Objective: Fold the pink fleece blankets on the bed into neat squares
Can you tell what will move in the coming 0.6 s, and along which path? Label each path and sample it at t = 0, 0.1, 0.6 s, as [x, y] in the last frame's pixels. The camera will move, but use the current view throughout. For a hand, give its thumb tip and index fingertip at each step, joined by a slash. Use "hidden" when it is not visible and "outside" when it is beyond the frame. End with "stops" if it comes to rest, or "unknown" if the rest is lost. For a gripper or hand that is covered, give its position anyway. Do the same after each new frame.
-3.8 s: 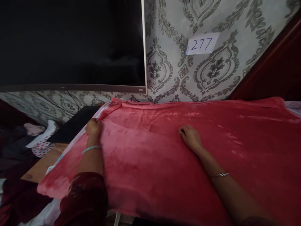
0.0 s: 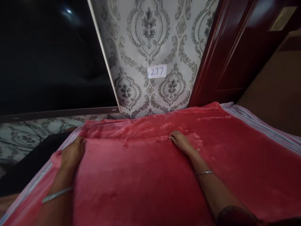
coral-pink fleece blanket: [176, 163] [177, 164] [195, 172]
left hand: [84, 139]/[82, 140] [82, 139]/[80, 140] [67, 152]/[67, 149]
right hand: [170, 137]/[170, 140] [170, 137]/[170, 140] [186, 132]/[185, 135]

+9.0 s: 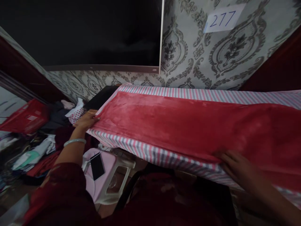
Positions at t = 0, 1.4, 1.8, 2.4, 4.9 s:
coral-pink fleece blanket: [216, 129] [207, 128] [200, 131] [197, 127] [172, 114]
right hand: [222, 160]/[214, 154] [178, 147]/[171, 136] [187, 114]/[183, 109] [193, 104]/[195, 105] [289, 142]/[280, 134]

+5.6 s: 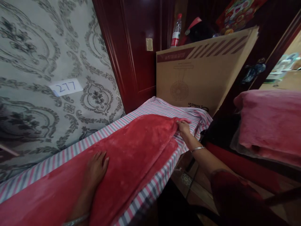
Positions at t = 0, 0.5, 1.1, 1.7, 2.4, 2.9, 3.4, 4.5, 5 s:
coral-pink fleece blanket: [82, 185] [82, 185] [84, 183] [83, 181] [81, 178] [83, 180] [83, 179] [82, 179] [82, 174]
right hand: [174, 119]/[178, 121] [136, 144]/[131, 144] [152, 125]/[149, 123] unknown

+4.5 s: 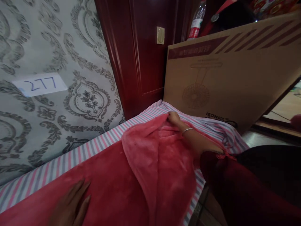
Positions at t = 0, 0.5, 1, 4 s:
coral-pink fleece blanket: [56, 213] [61, 202] [54, 208] hidden
right hand: [169, 117]/[166, 117] [164, 117]/[160, 113] [194, 130]/[196, 130] unknown

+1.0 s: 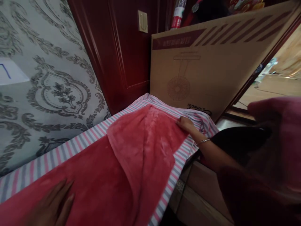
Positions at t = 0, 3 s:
left hand: [70, 198]/[72, 184] [73, 192]/[75, 181]

